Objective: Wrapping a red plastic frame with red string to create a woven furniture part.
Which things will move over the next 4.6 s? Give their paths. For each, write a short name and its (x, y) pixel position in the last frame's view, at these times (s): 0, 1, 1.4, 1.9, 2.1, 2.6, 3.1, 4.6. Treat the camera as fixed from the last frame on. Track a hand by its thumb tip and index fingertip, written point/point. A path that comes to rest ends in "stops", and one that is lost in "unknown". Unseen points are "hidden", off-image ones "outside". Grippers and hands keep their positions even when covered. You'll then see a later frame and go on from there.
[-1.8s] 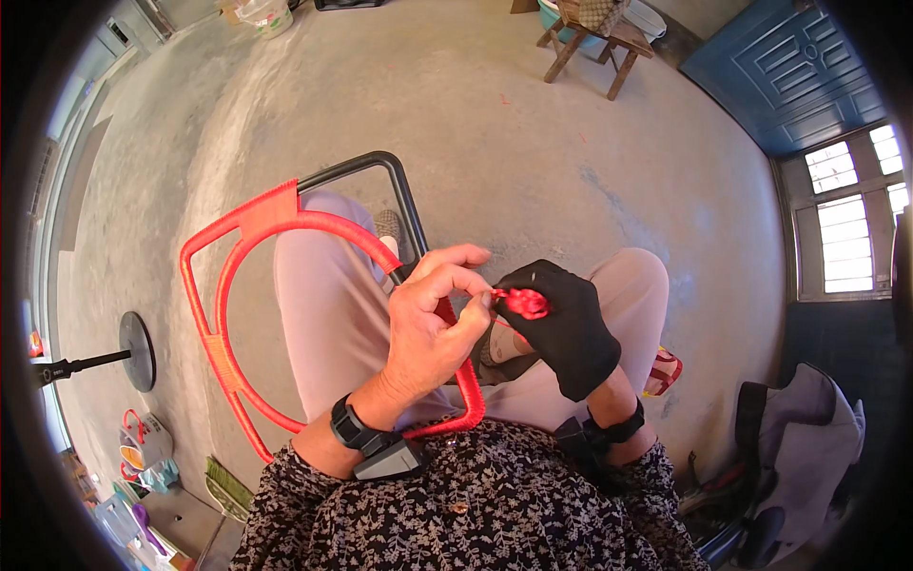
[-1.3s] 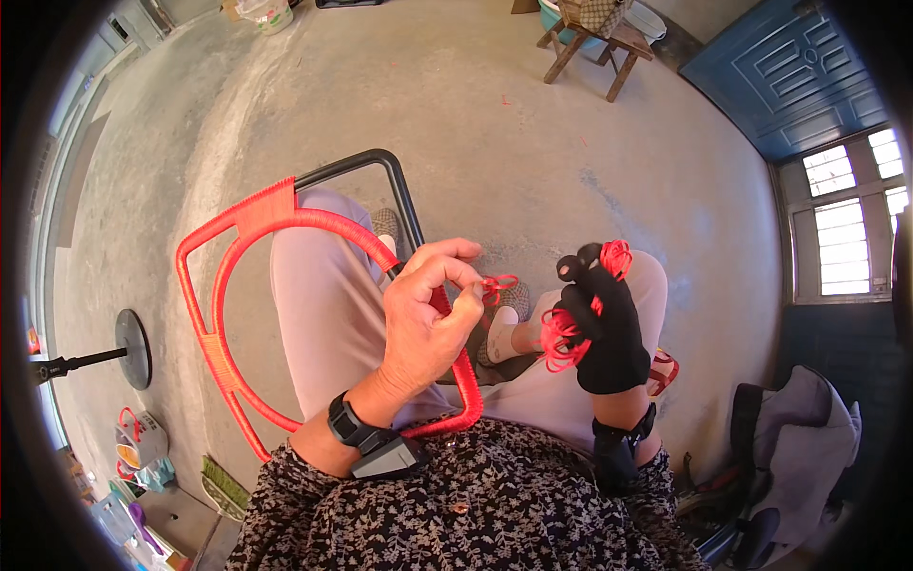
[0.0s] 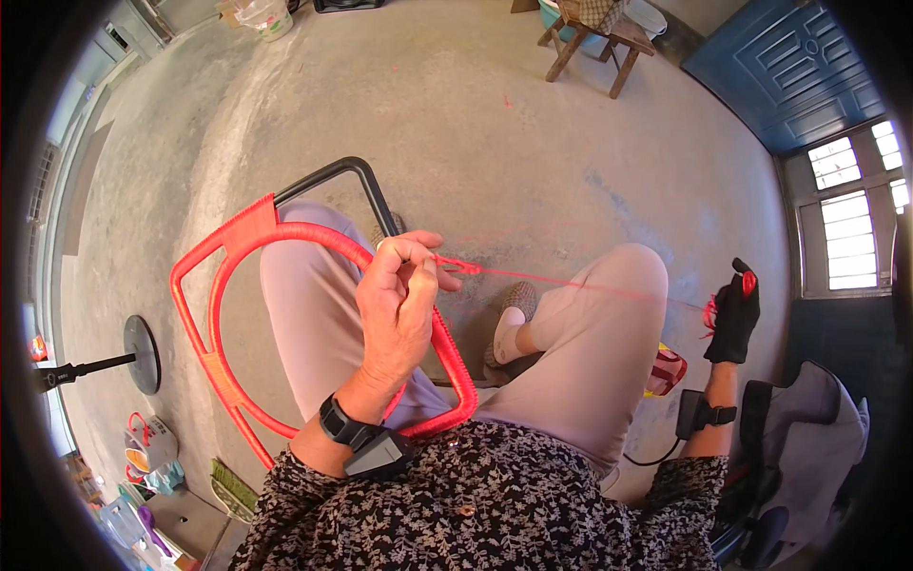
bundle of red string: (728, 300) (594, 349) (650, 281) (519, 266) (561, 248) (594, 236) (619, 240) (554, 289)
left hand: (429, 262)/(431, 266) (417, 267)/(423, 266) (448, 277)/(437, 251) (488, 284)/(484, 259) (486, 289)/(489, 236) (511, 306)/(515, 306) (519, 320)/(515, 318) (523, 328)/(517, 329)
right hand: (734, 280)/(733, 268) (585, 344)/(578, 327) (641, 306)/(643, 243) (557, 287)/(548, 265) (571, 259)/(553, 248) (616, 221)/(579, 214) (638, 225)/(604, 214) (561, 297)/(561, 286)

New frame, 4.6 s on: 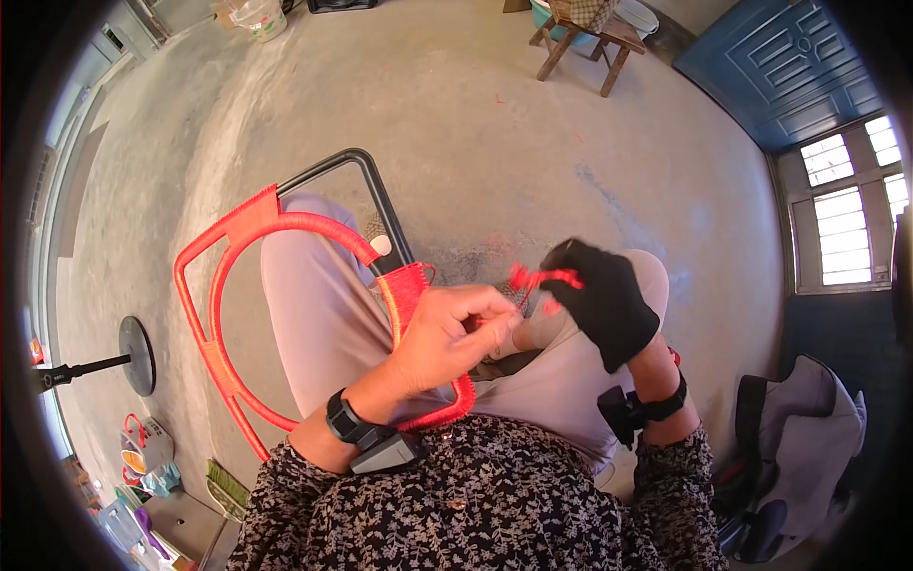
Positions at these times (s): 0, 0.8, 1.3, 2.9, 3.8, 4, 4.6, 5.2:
red string-wrapped frame with ring: (314, 314) (314, 314) (314, 314) (314, 314) (314, 314) (314, 314) (314, 314) (339, 314)
bundle of red string: (545, 281) (526, 343) (519, 315) (520, 290) (519, 372) (527, 332) (550, 325) (515, 367)
left hand: (516, 319)/(510, 320) (505, 307)/(505, 311) (514, 313)/(512, 314) (517, 322)/(508, 323) (518, 330)/(513, 330) (515, 336)/(508, 335) (450, 306)/(441, 294) (419, 295)/(427, 298)
right hand: (552, 288)/(552, 278) (551, 325)/(549, 314) (539, 319)/(537, 300) (555, 295)/(556, 289) (539, 363)/(535, 352) (549, 329)/(548, 320) (557, 334)/(553, 308) (516, 359)/(507, 345)

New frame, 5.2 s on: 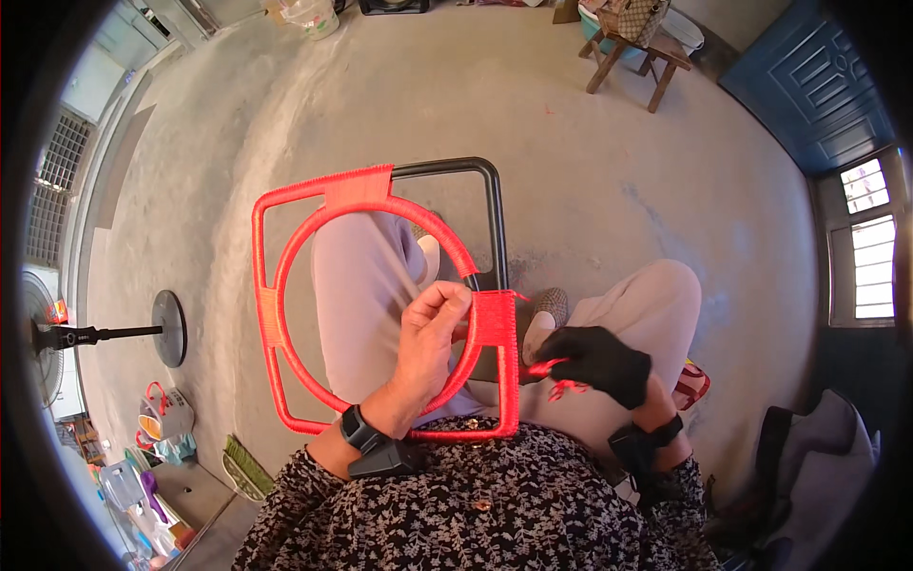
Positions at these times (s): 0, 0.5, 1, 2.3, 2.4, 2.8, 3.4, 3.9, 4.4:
red string-wrapped frame with ring: (381, 305) (378, 304) (374, 304) (370, 304) (370, 304) (376, 305) (407, 290) (413, 289) (405, 291)
bundle of red string: (551, 375) (438, 300) (511, 285) (588, 296) (593, 290) (592, 292) (527, 285) (513, 283) (508, 275)
red and yellow bag: (690, 385) (690, 385) (690, 385) (690, 385) (690, 385) (690, 385) (690, 385) (654, 377) (654, 363)
left hand: (462, 295)/(471, 298) (438, 287)/(438, 283) (439, 293)/(440, 282) (455, 284)/(464, 284) (457, 283)/(466, 284) (463, 284)/(474, 296) (462, 275)/(489, 282) (463, 265)/(496, 274) (458, 261)/(487, 268)
right hand: (552, 367)/(545, 352) (513, 255)/(497, 251) (522, 290)/(514, 266) (573, 262)/(566, 270) (579, 256)/(573, 265) (586, 251)/(579, 265) (509, 281)/(495, 283) (662, 410)/(675, 394) (665, 383)/(668, 386)

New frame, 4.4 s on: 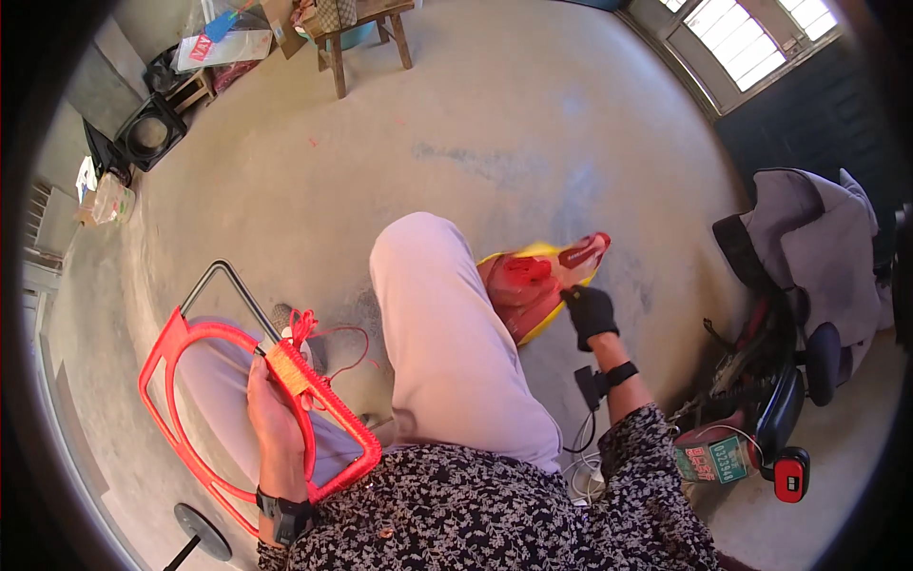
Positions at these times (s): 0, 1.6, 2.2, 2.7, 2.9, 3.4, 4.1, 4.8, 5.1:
red string-wrapped frame with ring: (245, 403) (212, 429) (103, 310) (222, 179) (215, 182) (201, 247) (159, 311) (193, 273) (193, 185)
bundle of red string: (301, 337) (227, 372) (119, 310) (269, 212) (256, 203) (247, 274) (188, 297) (227, 267) (232, 201)
red and yellow bag: (536, 285) (551, 190) stops
low wooden stool: hidden (328, 421) (394, 417) (402, 434) (402, 427) (405, 418) stops
left hand: (255, 358)/(283, 344) (199, 397)/(212, 376) (65, 288)/(86, 248) (225, 203)/(237, 191) (207, 196)/(220, 177) (196, 272)/(213, 256) (155, 314)/(172, 293) (180, 267)/(192, 255) (191, 194)/(205, 198)
right hand: (562, 294)/(571, 293) (526, 259)/(521, 262) (595, 472)/(586, 467) (588, 547)/(586, 539) (560, 535)/(564, 521) (574, 528)/(566, 518) (564, 528)/(562, 525) (516, 357)/(517, 352) (513, 334)/(515, 330)

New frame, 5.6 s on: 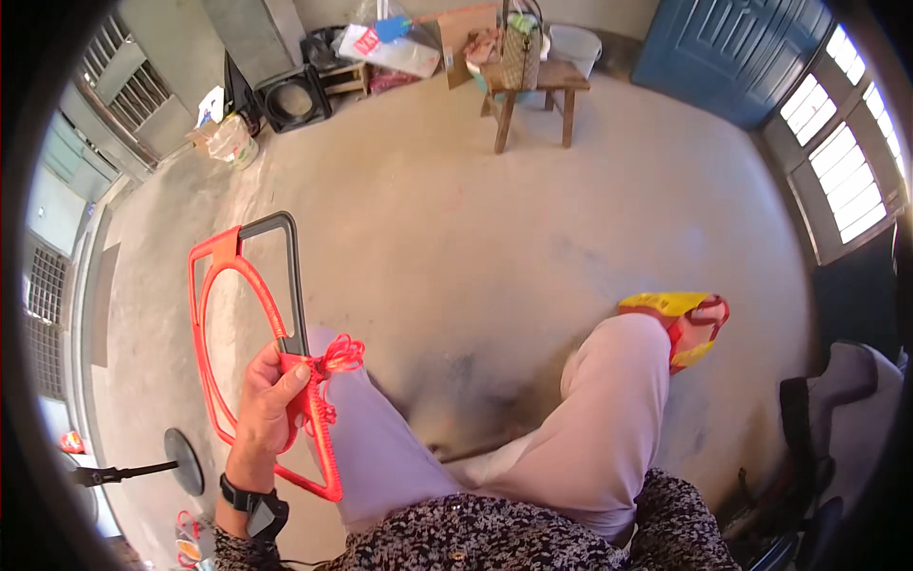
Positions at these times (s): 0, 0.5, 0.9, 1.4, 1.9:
red string-wrapped frame with ring: (257, 354) (352, 300) (331, 319) (324, 378) (359, 357)
bundle of red string: (334, 365) (408, 321) (419, 328) (437, 364) (460, 328)
low wooden stool: (459, 451) (464, 456) (468, 432) hidden hidden
left hand: (308, 361)/(309, 349) (383, 310)/(387, 310) (369, 331)/(375, 331) (399, 381)/(409, 384) (288, 389)/(293, 378)
right hand: (589, 349)/(590, 346) (583, 391)/(583, 390) (675, 388)/(664, 369) (407, 403)/(401, 394) (440, 350)/(429, 347)

